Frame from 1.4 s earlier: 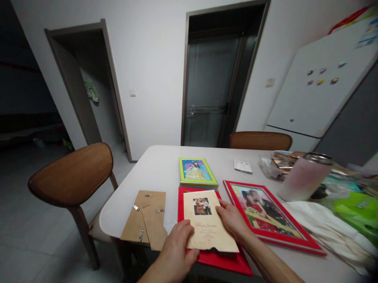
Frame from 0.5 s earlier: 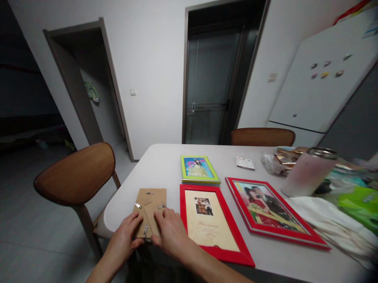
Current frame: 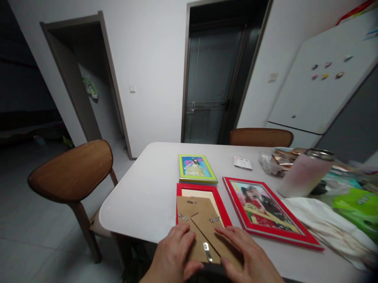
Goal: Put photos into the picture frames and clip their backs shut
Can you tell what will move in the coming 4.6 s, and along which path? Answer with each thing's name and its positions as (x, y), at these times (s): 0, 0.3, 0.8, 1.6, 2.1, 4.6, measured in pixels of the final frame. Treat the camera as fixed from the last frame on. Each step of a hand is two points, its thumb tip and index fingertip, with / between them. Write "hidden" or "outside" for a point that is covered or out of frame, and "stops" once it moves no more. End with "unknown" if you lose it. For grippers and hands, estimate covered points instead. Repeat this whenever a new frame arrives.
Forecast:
red picture frame: (204, 216) (204, 216) (204, 216) (204, 216) (204, 216) (269, 202)
brown backing board of the red frame: (201, 227) (204, 215) (205, 214) (202, 213) (202, 213) hidden
purple photo with cream printed backing sheet: (201, 194) hidden hidden hidden hidden (266, 200)
left hand: (197, 264)/(194, 235) (200, 243)/(201, 234) (206, 264)/(198, 240) (202, 262)/(196, 242) (200, 264)/(194, 242) (248, 222)/(238, 200)
right hand: (223, 254)/(211, 228) (224, 240)/(217, 223) (216, 217)/(214, 208) (209, 241)/(202, 240) (213, 237)/(199, 235) (273, 191)/(268, 188)

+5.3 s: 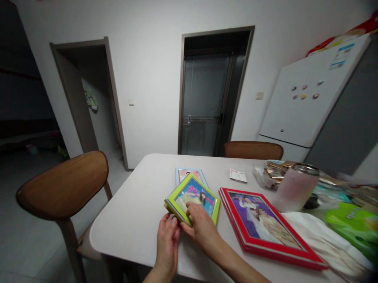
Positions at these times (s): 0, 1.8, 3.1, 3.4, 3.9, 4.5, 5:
lime green picture frame: (194, 201) (196, 241) (197, 239) (197, 239) (197, 239) (196, 238) (196, 233)
brown backing board of the green frame: hidden (196, 237) (196, 236) (196, 236) (193, 233) (143, 232) (135, 231)
photo of a girl in a yellow dress, white back: (195, 200) hidden hidden hidden hidden (194, 235) (191, 226)
left hand: (176, 214)/(175, 210) outside/(188, 272) outside/(182, 268) outside/(183, 267) (182, 265)/(179, 240) (129, 233)/(129, 224) (212, 269)/(208, 230)
right hand: (183, 221)/(182, 217) (205, 235)/(198, 226) (190, 210)/(188, 207) (190, 212)/(187, 208) (201, 241)/(195, 229) (217, 236)/(215, 218) (212, 222)/(210, 202)

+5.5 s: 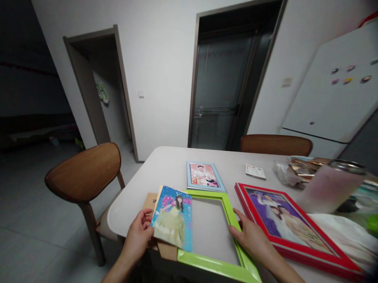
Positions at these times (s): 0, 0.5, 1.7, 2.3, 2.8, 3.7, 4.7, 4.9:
brown backing board of the green frame: (151, 214) (151, 214) (151, 214) (151, 214) (157, 220) (205, 222) stops
photo of a girl in a yellow dress, white back: (173, 218) (175, 222) (217, 230) (206, 223) (207, 224) hidden hidden hidden
left hand: (153, 228)/(154, 212) (163, 246)/(169, 224) (189, 239)/(188, 218) (199, 270)/(204, 240) (140, 243)/(145, 223) (207, 268)/(201, 248) (201, 271)/(199, 240) (199, 271)/(198, 242)
right hand: (232, 224)/(233, 208) (190, 219)/(189, 209) (228, 217)/(219, 201) (216, 209)/(215, 205) (158, 247)/(160, 226) (218, 242)/(211, 229) (225, 222)/(221, 227) (217, 235)/(210, 233)

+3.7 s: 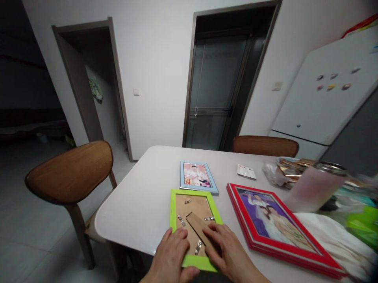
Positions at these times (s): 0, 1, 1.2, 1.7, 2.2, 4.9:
lime green picture frame: (197, 226) (197, 226) (197, 226) (197, 226) (197, 226) (256, 195)
left hand: (197, 272)/(191, 250) (190, 275)/(189, 242) (188, 274)/(189, 245) (188, 274)/(188, 242) (187, 276)/(187, 246) unknown
right hand: (208, 244)/(202, 230) (216, 223)/(212, 228) (208, 236)/(201, 234) (199, 254)/(188, 252) (178, 222)/(176, 226) (291, 210)/(288, 205)

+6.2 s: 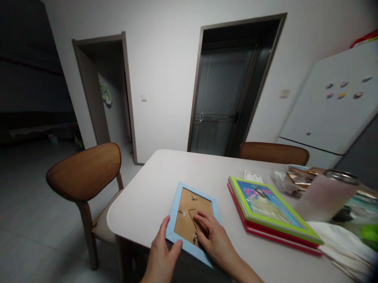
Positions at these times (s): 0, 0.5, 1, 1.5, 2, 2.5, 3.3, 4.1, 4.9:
left hand: (177, 239)/(169, 218) (192, 267)/(193, 253) (191, 269)/(191, 252) (190, 266)/(189, 251) (190, 266)/(189, 244) (188, 264)/(188, 237) (186, 264)/(190, 236) (188, 261)/(192, 240) (191, 261)/(193, 237)
right hand: (198, 229)/(192, 217) (198, 244)/(195, 244) (181, 216)/(179, 217) (214, 222)/(207, 220) (215, 219)/(211, 222) (216, 220)/(211, 221) (214, 218)/(209, 214) (214, 219)/(210, 218) (206, 217)/(206, 212)

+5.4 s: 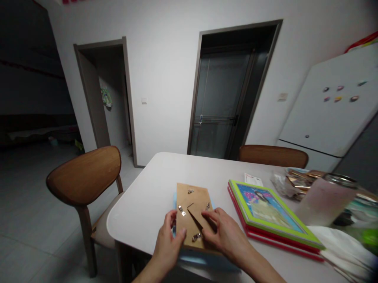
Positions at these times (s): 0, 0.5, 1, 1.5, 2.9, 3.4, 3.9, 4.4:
light blue picture frame: (204, 240) (200, 229) (206, 229) (208, 238) (202, 236) stops
brown backing board of the blue frame: (196, 216) (151, 221) (148, 217) (148, 217) (148, 217) (148, 217) (148, 219) (197, 227)
pink portrait photo with cream printed backing sheet: hidden (199, 225) (200, 218) (170, 225) (204, 232) (199, 231) (203, 232) (203, 232)
left hand: (182, 231)/(178, 213) (140, 218)/(140, 208) (219, 250)/(219, 219) (151, 231)/(150, 216) (198, 273)/(194, 241) outside/(205, 256) (131, 246)/(139, 224) (195, 258)/(195, 236)
right hand: (204, 228)/(199, 215) (220, 227)/(220, 214) (217, 216)/(213, 209) (228, 232)/(228, 222) (214, 221)/(206, 210) (209, 220)/(208, 213) (148, 249)/(151, 227) (220, 255)/(206, 235)

